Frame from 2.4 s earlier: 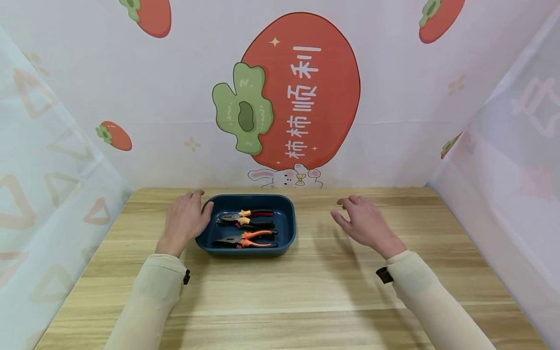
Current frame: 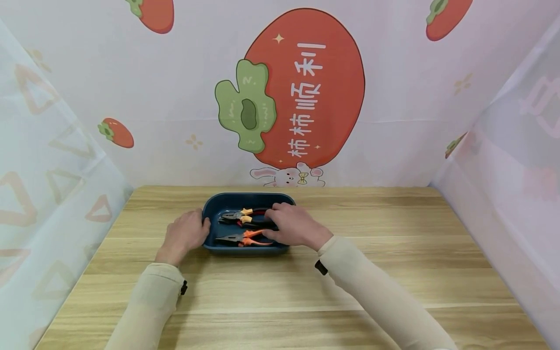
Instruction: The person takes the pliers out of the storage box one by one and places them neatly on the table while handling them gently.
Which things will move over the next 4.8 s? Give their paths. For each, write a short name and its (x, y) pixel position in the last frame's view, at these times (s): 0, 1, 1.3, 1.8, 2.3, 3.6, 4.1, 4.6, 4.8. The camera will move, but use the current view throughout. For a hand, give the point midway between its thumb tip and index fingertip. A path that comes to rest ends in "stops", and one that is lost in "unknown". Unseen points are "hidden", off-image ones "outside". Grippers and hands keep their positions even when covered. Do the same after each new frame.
orange-handled needle-nose pliers: (249, 238) (249, 238) (250, 238) (250, 239) (251, 238) (257, 228) (272, 221) (291, 216) (296, 216)
right hand: (261, 229) (248, 239) (247, 239) (247, 241) (247, 242) (252, 231) (268, 226) (289, 221) (293, 221)

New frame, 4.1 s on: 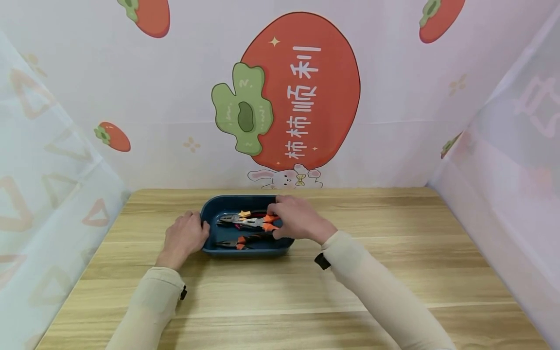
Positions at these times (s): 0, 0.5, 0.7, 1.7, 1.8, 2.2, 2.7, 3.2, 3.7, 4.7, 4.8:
orange-handled needle-nose pliers: (270, 223) (289, 218) (293, 217) (324, 213) (327, 213) (331, 213) (328, 219) (321, 218) (318, 215) stops
right hand: (266, 228) (287, 223) (291, 223) (323, 219) (325, 219) (328, 219) (325, 223) (319, 226) (314, 223) (308, 221) (308, 221)

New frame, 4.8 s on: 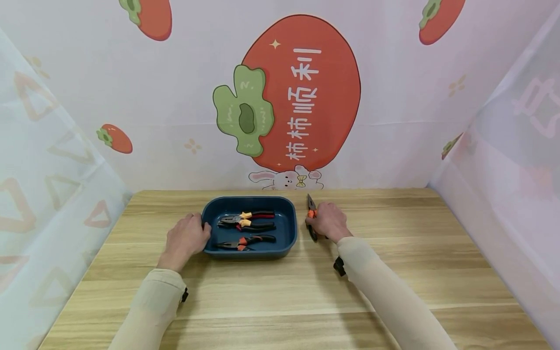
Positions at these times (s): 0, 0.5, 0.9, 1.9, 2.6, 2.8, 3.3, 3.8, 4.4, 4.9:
right hand: (309, 222) (308, 222) (308, 221) (310, 221) (312, 223) (312, 224) (305, 222) (290, 219) (274, 221) (261, 226)

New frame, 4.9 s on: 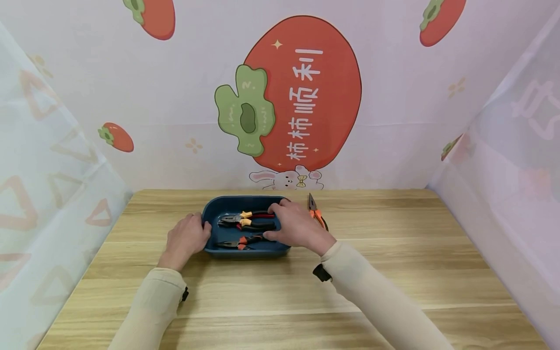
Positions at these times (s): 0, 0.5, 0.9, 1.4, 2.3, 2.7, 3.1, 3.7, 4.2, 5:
right hand: (262, 225) (253, 230) (249, 234) (245, 238) (245, 243) (244, 244) (246, 246) (251, 245) stops

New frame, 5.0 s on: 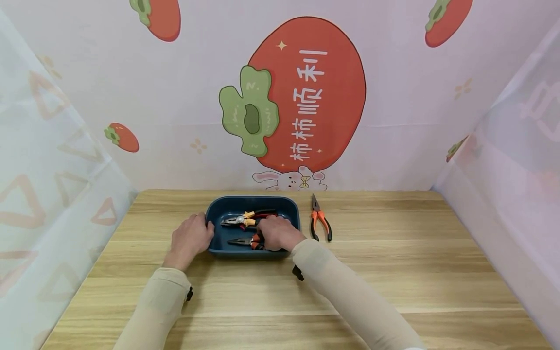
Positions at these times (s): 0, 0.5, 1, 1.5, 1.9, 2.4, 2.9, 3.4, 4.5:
black and red needle-nose pliers: (257, 241) (259, 240) (261, 231) (264, 228) (265, 226) (269, 225) (278, 222) (290, 219) (312, 216)
right hand: (258, 245) (257, 244) (259, 235) (261, 231) (263, 230) (267, 229) (276, 227) (289, 225) (310, 220)

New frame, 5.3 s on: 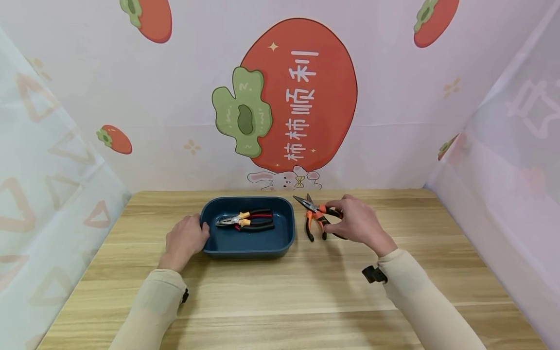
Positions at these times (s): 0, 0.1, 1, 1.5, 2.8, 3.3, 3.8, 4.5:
black and red needle-nose pliers: (323, 213) (325, 213) (334, 211) (337, 211) (339, 213) stops
right hand: (321, 219) (322, 219) (332, 217) (334, 216) (336, 220) stops

